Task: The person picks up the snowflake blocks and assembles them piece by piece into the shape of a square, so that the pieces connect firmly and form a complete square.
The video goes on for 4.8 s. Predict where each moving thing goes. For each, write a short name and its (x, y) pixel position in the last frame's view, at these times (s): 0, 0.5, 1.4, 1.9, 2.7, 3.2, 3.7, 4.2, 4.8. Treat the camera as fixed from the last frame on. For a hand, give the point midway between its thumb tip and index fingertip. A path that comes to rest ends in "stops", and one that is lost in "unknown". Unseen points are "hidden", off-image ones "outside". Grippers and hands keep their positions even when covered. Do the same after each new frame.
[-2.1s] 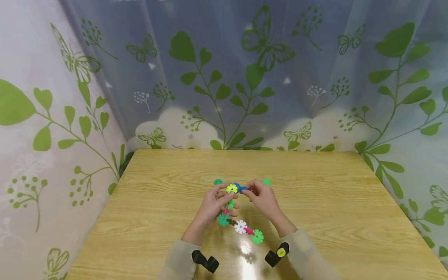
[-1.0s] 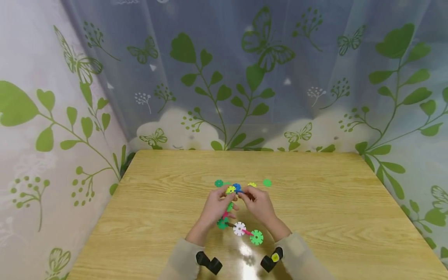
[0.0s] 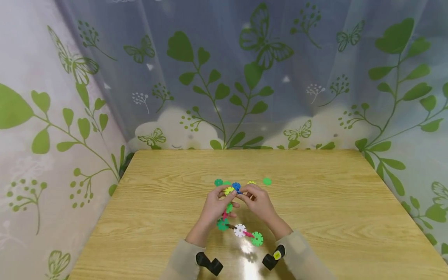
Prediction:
light green snowflake block: (267, 181) (267, 181) (267, 181) (267, 181) (267, 183) (262, 184) (249, 188) (242, 190) (240, 191)
right hand: (237, 192) (237, 193) (257, 183) (264, 177) (265, 181) (260, 181) (247, 184) (240, 186) (239, 189)

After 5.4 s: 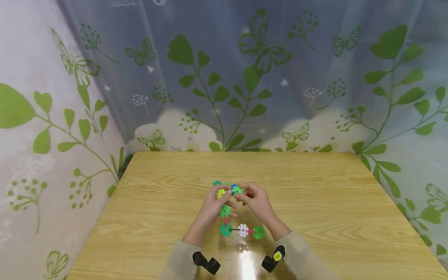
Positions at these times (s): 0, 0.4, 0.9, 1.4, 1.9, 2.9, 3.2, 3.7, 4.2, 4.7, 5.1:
yellow snowflake block: (250, 186) (250, 186) (250, 186) (250, 186) (250, 186) (249, 187) (250, 186) (247, 190) (244, 190) stops
right hand: (235, 188) (234, 189) (241, 185) (248, 184) (249, 181) (249, 184) (249, 184) (249, 187) (245, 187) stops

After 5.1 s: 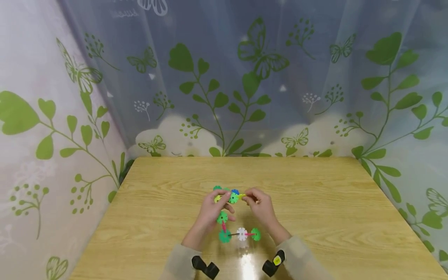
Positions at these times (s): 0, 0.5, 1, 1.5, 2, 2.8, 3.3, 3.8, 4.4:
light green snowflake block: (234, 198) (234, 199) (232, 198) (230, 198) (227, 198) (222, 197) stops
yellow snowflake block: (241, 196) (240, 195) (238, 194) (237, 195) (235, 195) (229, 194) stops
right hand: (242, 194) (241, 194) (239, 192) (237, 193) (234, 193) (239, 189) (234, 188) stops

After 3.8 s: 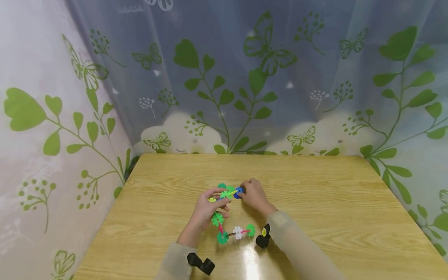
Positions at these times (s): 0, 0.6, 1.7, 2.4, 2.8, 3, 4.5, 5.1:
multicolored snowflake block chain: (221, 229) (222, 228) (222, 228) (223, 230) (223, 231) (226, 230) (232, 237) (230, 236)
light green snowflake block: (226, 195) (226, 195) (225, 194) (226, 196) (225, 198) (227, 198) (226, 215) (223, 213)
blue snowflake block: (240, 190) (240, 189) (241, 189) (240, 190) (238, 193) (239, 190) (231, 197) (229, 196)

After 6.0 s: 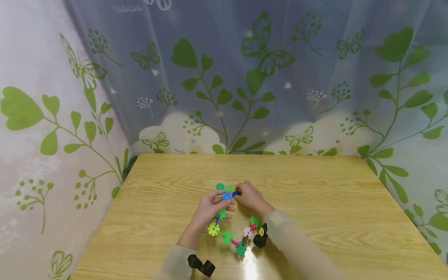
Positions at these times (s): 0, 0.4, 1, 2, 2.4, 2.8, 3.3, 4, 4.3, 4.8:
multicolored snowflake block chain: (227, 237) (228, 234) (228, 231) (230, 229) (231, 230) (236, 228) (234, 229) (229, 231) (226, 232) (223, 232)
blue snowflake block: (227, 197) (225, 195) (224, 194) (224, 193) (225, 191) (226, 191) (224, 191) (218, 193) (216, 193) (214, 193)
dark blue snowflake block: (237, 194) (237, 194) (236, 192) (232, 192) (232, 191) (233, 191) (231, 191) (226, 194) (224, 196) (223, 197)

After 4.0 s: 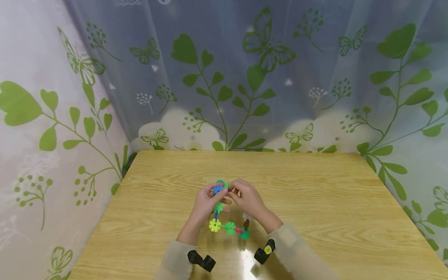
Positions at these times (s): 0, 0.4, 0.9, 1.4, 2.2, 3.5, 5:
right hand: (227, 190) (228, 191) (232, 182) (230, 180) (229, 184) (233, 184) (228, 190)

